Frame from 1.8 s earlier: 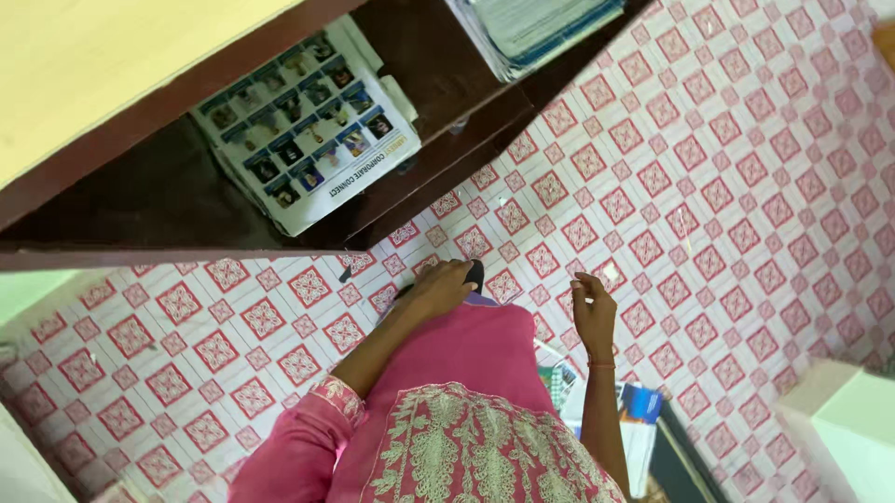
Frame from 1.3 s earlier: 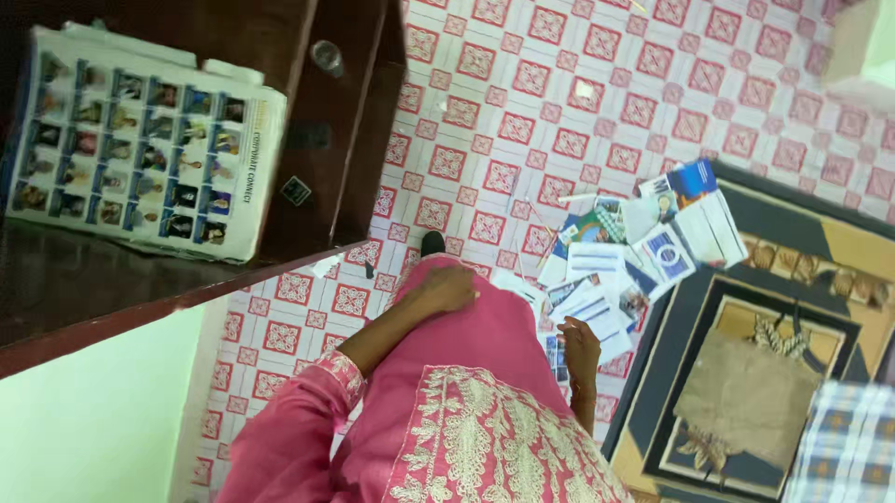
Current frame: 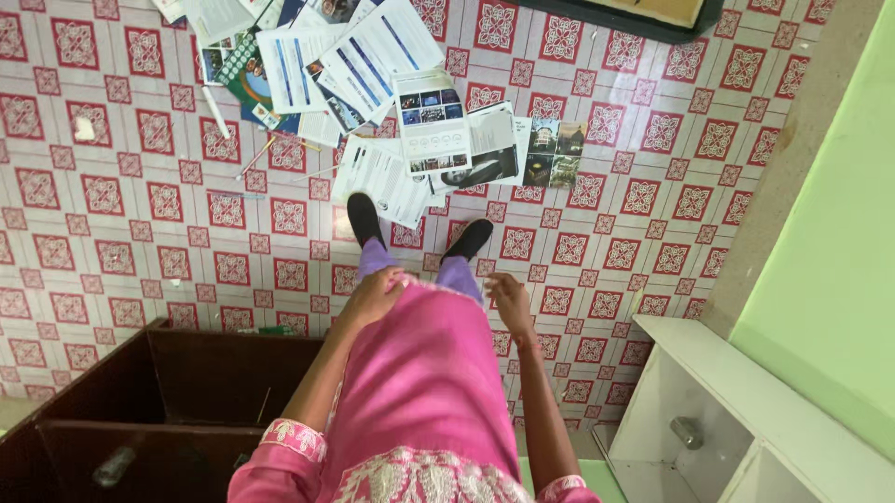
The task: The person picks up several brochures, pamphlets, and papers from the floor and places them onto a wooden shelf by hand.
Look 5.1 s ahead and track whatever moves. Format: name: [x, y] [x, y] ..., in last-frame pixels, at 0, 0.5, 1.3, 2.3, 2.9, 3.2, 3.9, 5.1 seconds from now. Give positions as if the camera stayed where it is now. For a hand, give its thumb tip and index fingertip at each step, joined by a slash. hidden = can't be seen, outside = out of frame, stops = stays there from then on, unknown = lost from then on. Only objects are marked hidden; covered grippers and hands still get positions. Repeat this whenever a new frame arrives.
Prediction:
white sheet with event photos: [432, 123] [432, 123] [437, 155] [519, 187] [246, 298] [89, 417] outside outside
left hand: [404, 285]/[402, 273] [397, 185]/[396, 187] [420, 160]/[417, 161] [467, 222]/[460, 216] [157, 376]/[180, 351] outside/[60, 480] outside outside
right hand: [495, 288]/[489, 277] [462, 198]/[460, 202] [463, 163]/[467, 163] [605, 140]/[585, 145] [272, 226]/[252, 227] outside outside outside

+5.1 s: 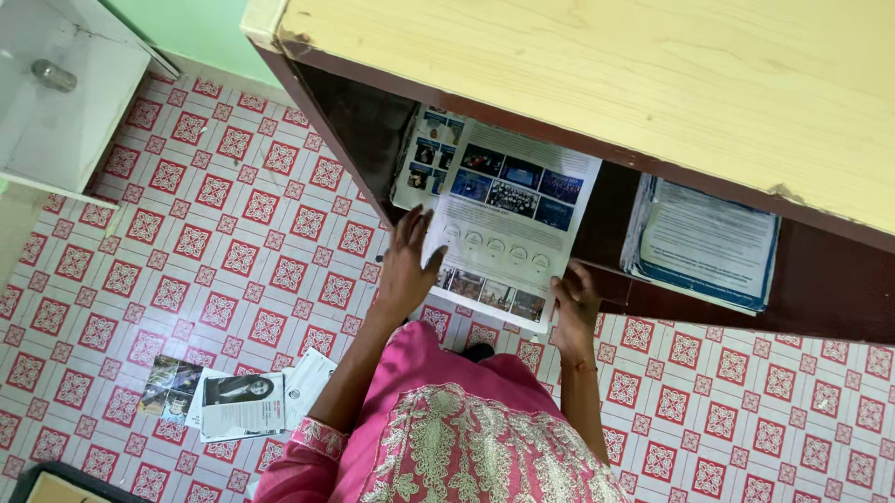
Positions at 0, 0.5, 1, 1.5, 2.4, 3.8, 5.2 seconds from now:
white sheet with event photos: [509, 224] [486, 158] [478, 153] [473, 151] [464, 137] hidden hidden
left hand: [443, 250]/[428, 209] [447, 244]/[454, 207] [435, 225]/[448, 204] [425, 221]/[448, 205] [414, 322]/[415, 305] outside [281, 390]/[285, 386]
right hand: [555, 280]/[565, 262] [551, 200]/[562, 184] [531, 197]/[544, 179] [484, 236]/[493, 214] [481, 247]/[478, 231] [129, 425]/[131, 418] [225, 388]/[204, 393]

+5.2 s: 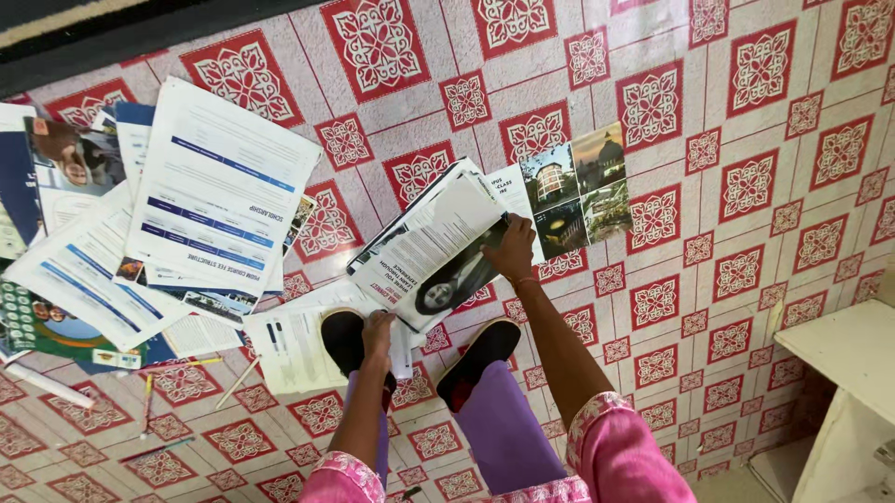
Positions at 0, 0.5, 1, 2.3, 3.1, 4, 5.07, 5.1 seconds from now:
MBA brochure with woman's portrait: [434, 247] [446, 300] outside hidden outside outside outside outside
left hand: [395, 308]/[394, 310] [430, 331]/[429, 322] outside unknown
right hand: [482, 245]/[510, 212] [486, 303]/[491, 288] outside unknown

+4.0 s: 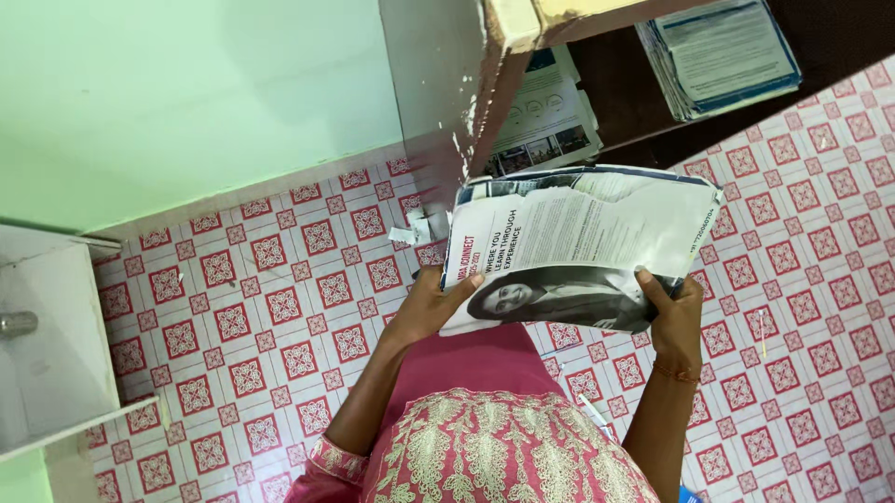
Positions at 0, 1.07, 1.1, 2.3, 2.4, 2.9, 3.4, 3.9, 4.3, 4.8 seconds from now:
MBA brochure with woman's portrait: [576, 254] [642, 110] [646, 103] [570, 127] [564, 129] [545, 140] [545, 138] [508, 99] [497, 99] [494, 103]
left hand: [479, 280]/[485, 275] [567, 148]/[561, 142] [565, 144]/[558, 139] [561, 204]/[530, 200] [584, 197]/[563, 193] [557, 215]/[541, 198] [541, 206]/[516, 187] [542, 183]/[513, 152] [518, 191]/[498, 162] [510, 186]/[495, 163]
right hand: [642, 274]/[642, 273] [709, 107]/[712, 99] [710, 99]/[714, 91] [634, 167]/[627, 160] [625, 173]/[616, 167] [669, 149]/[644, 151] [638, 168]/[634, 137] [584, 137]/[589, 106] [571, 139]/[580, 103] [565, 145]/[579, 107]

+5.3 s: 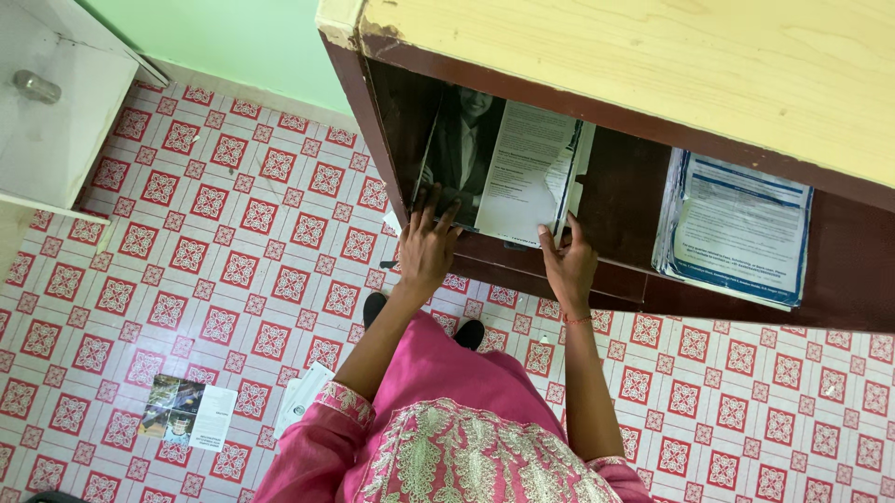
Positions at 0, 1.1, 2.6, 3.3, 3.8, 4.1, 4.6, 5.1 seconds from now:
Serene Campus page with building photos: [189, 412] [189, 412] [189, 412] [189, 412] [189, 412] [189, 412] [190, 392] outside
left hand: [459, 227]/[456, 202] [351, 364]/[381, 349] [149, 465]/[169, 468] [238, 474]/[247, 467] [167, 427]/[174, 419] [219, 410]/[226, 401] [213, 396]/[219, 391] outside
right hand: [540, 229]/[563, 215] [430, 478]/[434, 471] [49, 410]/[68, 404] [94, 388]/[110, 382] [86, 385]/[98, 379] [132, 401]/[136, 398] [169, 388]/[167, 384] outside

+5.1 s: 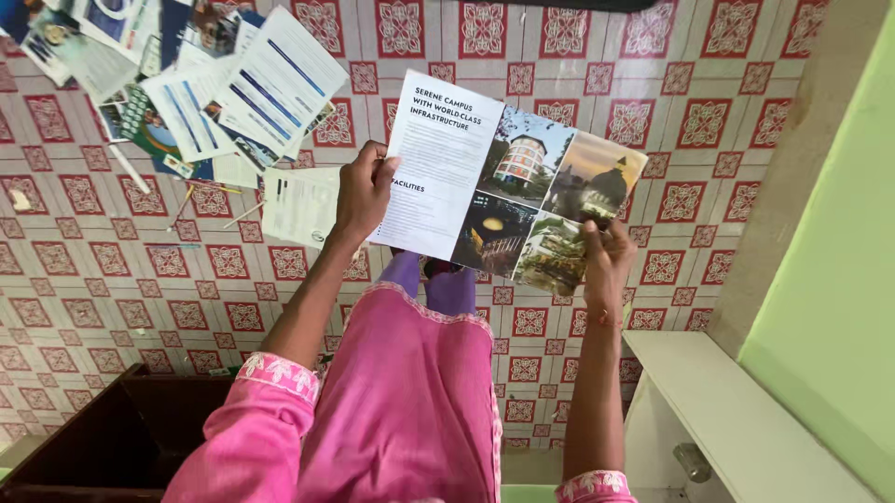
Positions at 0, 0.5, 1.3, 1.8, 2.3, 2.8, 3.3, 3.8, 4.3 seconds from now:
Serene Campus page with building photos: [501, 189] [373, 469] outside outside outside outside outside outside outside
left hand: [396, 157]/[389, 162] [131, 455]/[151, 428] outside outside outside outside outside outside outside
right hand: [586, 222]/[586, 215] [627, 405]/[630, 407] outside outside outside outside outside outside outside

